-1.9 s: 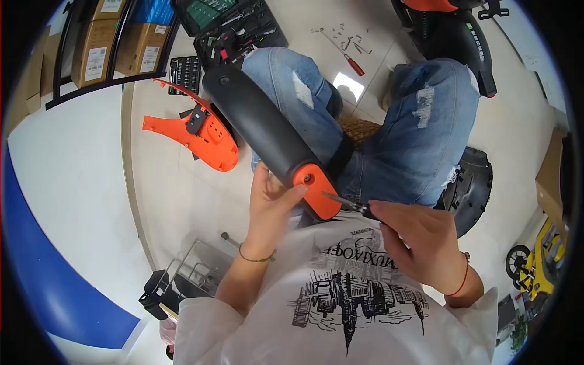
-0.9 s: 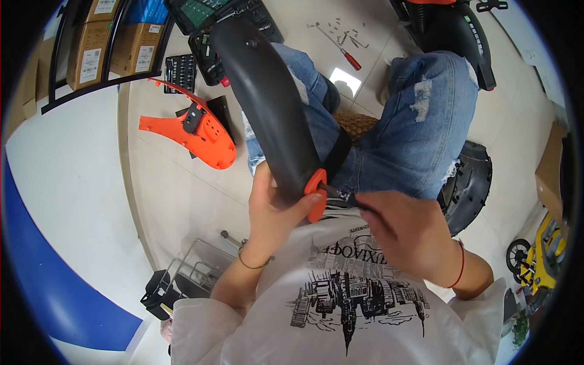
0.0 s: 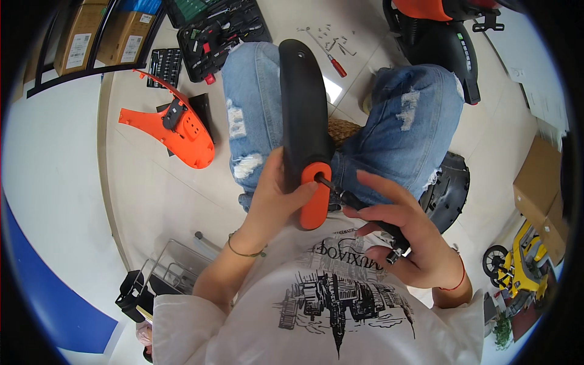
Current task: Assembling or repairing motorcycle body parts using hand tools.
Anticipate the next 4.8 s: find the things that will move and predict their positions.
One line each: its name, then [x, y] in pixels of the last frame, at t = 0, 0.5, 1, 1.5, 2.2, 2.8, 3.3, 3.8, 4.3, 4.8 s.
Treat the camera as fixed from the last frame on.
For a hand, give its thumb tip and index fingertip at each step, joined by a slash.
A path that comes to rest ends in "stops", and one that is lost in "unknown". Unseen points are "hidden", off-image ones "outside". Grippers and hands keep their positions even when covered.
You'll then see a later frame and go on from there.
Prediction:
black plastic side cover with orange cap: [306, 130] [313, 127] [326, 143] [322, 137] [332, 136] [332, 136] [381, 115] [487, 113] [507, 135] [447, 99]
black ratchet screwdriver: [370, 216] [364, 216] [378, 234] [378, 215] [389, 210] [390, 214] [427, 207] [458, 234] [466, 241] [474, 247]
left hand: [314, 185]/[304, 149] [319, 194]/[304, 155] [328, 211]/[322, 163] [322, 220]/[313, 151] [335, 219]/[329, 160] [332, 218]/[334, 182] [360, 234]/[355, 196] [372, 247]/[359, 236] [375, 272]/[364, 245] [378, 278]/[366, 242]
right hand: [371, 267]/[368, 210] [361, 269]/[371, 219] [423, 234]/[395, 220] [396, 260]/[411, 220] [412, 245]/[420, 217] [410, 249]/[425, 217] [458, 222]/[459, 211] [477, 233]/[463, 204] [482, 242]/[475, 203] [463, 260]/[492, 223]

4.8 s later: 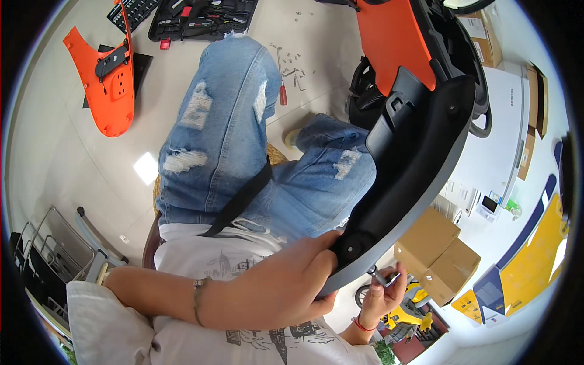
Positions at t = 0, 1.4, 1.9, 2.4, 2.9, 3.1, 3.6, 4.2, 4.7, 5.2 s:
black plastic side cover with orange cap: [412, 182] [464, 235] [475, 258] [440, 204] [461, 227] [450, 202] [463, 226] [462, 229] [466, 237] [453, 220]
black ratchet screwdriver: [383, 277] hidden hidden [387, 306] hidden hidden hidden hidden hidden hidden
left hand: [328, 295]/[326, 266] [328, 318]/[323, 295] [332, 313]/[319, 307] [327, 321]/[329, 293] [323, 321]/[325, 297] [324, 318]/[326, 289] [325, 323]/[330, 294] [323, 323]/[328, 297] [325, 324]/[332, 298] [322, 316]/[327, 290]
right hand: [376, 285]/[397, 262] [388, 289]/[401, 272] [379, 293]/[394, 276] [387, 307]/[390, 282] [396, 302]/[405, 277] [379, 309]/[402, 288] [376, 293]/[393, 277] [393, 303]/[401, 278] [391, 306]/[391, 277] [375, 316]/[378, 284]

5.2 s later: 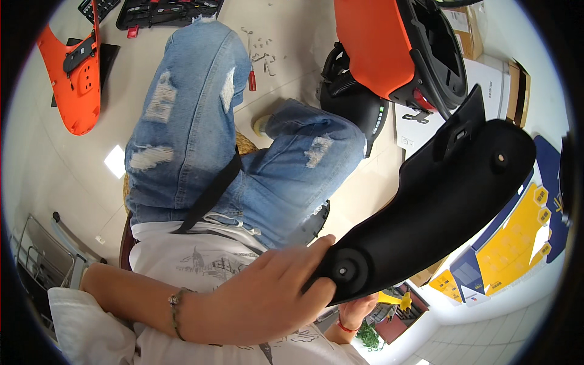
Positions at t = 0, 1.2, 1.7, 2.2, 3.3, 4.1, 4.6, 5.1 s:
black plastic side cover with orange cap: [433, 214] [311, 163] [281, 162] [286, 153] [301, 163] [388, 211] [397, 221] [342, 179]
black ratchet screwdriver: hidden [314, 256] [313, 248] [313, 245] [311, 246] [344, 269] [333, 264] [323, 258]
left hand: [305, 312]/[308, 288] [271, 275]/[274, 236] [259, 257]/[260, 222] [259, 256]/[266, 216] [270, 267]/[271, 220] [280, 276]/[283, 263] [281, 285]/[285, 267] [289, 280]/[294, 244]
right hand: [357, 306]/[356, 274] [326, 264]/[320, 254] [336, 261]/[315, 249] [351, 251]/[325, 247] [323, 269]/[332, 248] [355, 271]/[340, 254] [360, 268]/[346, 249] [348, 265]/[312, 264]

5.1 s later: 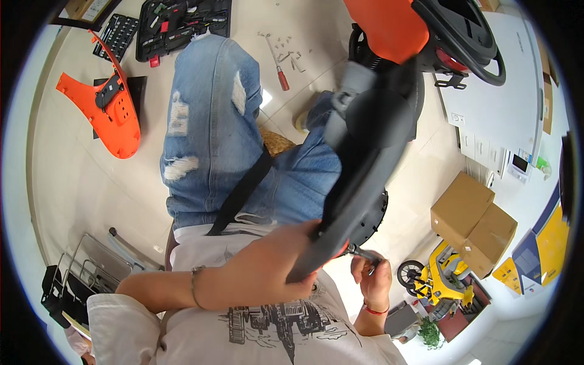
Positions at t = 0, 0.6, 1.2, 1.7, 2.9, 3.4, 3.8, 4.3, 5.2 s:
black plastic side cover with orange cap: [367, 164] [309, 151] [299, 114] [276, 103] [344, 67] [339, 69] [346, 65] [351, 64] [358, 55]
black ratchet screwdriver: [364, 255] [403, 248] [347, 225] [345, 221] [351, 104] [350, 106] stops
left hand: [313, 280]/[318, 240] [310, 246]/[307, 196] [316, 249]/[309, 181] [307, 199]/[298, 148] [347, 71]/[339, 73] [340, 72]/[342, 74] [344, 65]/[347, 68] [349, 66]/[347, 70] [353, 64]/[355, 68]
right hand: [390, 261]/[352, 261] [431, 248]/[410, 246] [329, 235]/[331, 217] [318, 222]/[332, 208] [341, 105]/[348, 108] [340, 106]/[348, 103] [340, 105]/[348, 104] [343, 103]/[347, 105] [344, 108]/[345, 109]

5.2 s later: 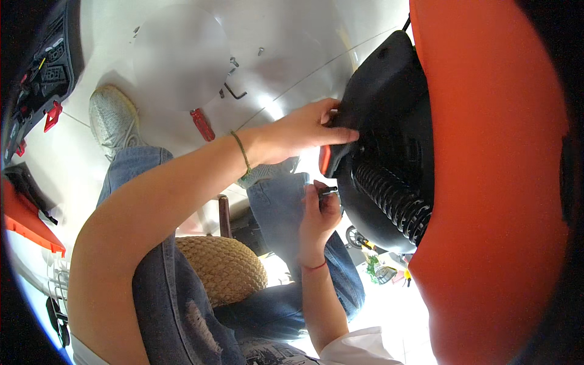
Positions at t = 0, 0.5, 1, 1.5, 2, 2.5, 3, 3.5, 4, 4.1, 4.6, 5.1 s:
black ratchet screwdriver: [326, 192] [326, 192] [332, 202] [303, 181] [278, 171] [280, 155] hidden hidden hidden hidden [324, 148] [308, 149]
left hand: [355, 137]/[352, 118] [357, 128]/[356, 105] [362, 133]/[349, 103] [362, 133]/[354, 121] [363, 136]/[342, 119] [370, 140]/[344, 128] [366, 140]/[350, 128] [356, 131]/[345, 134] [354, 134]/[338, 140] [353, 136]/[338, 141] [333, 132]/[325, 132] [312, 153]/[307, 146]
right hand: [310, 189]/[312, 188] [311, 191]/[307, 188] [336, 215]/[333, 198] [284, 221]/[293, 193] [264, 185]/[264, 174] [252, 160]/[258, 147] [274, 165]/[282, 154] [275, 151]/[281, 137] [294, 146]/[295, 139] [295, 146]/[296, 140] [298, 148]/[298, 141] [296, 154]/[300, 146]

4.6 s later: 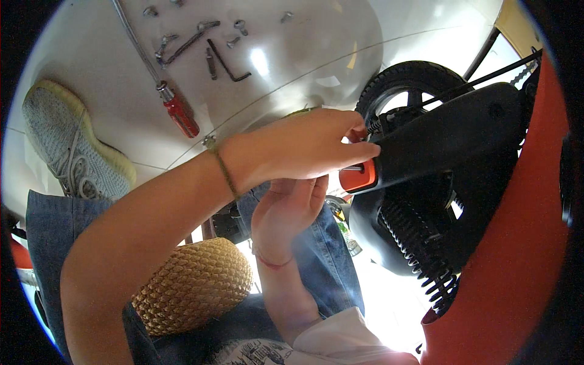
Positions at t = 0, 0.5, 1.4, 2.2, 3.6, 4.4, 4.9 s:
black ratchet screwdriver: [347, 168] [325, 165] [301, 170] [302, 161] [295, 159] [298, 166] [299, 165]
left hand: [367, 155]/[349, 145] [333, 174]/[326, 161] [271, 181]/[262, 198] [245, 183]/[256, 166] [262, 172]/[251, 146] [258, 185]/[250, 161] [259, 186]/[248, 168]
right hand: [314, 162]/[313, 151] [309, 168]/[312, 154] [326, 170]/[307, 162] [330, 155]/[312, 141] [328, 154]/[319, 140] [351, 162]/[338, 148] [348, 163]/[334, 143]

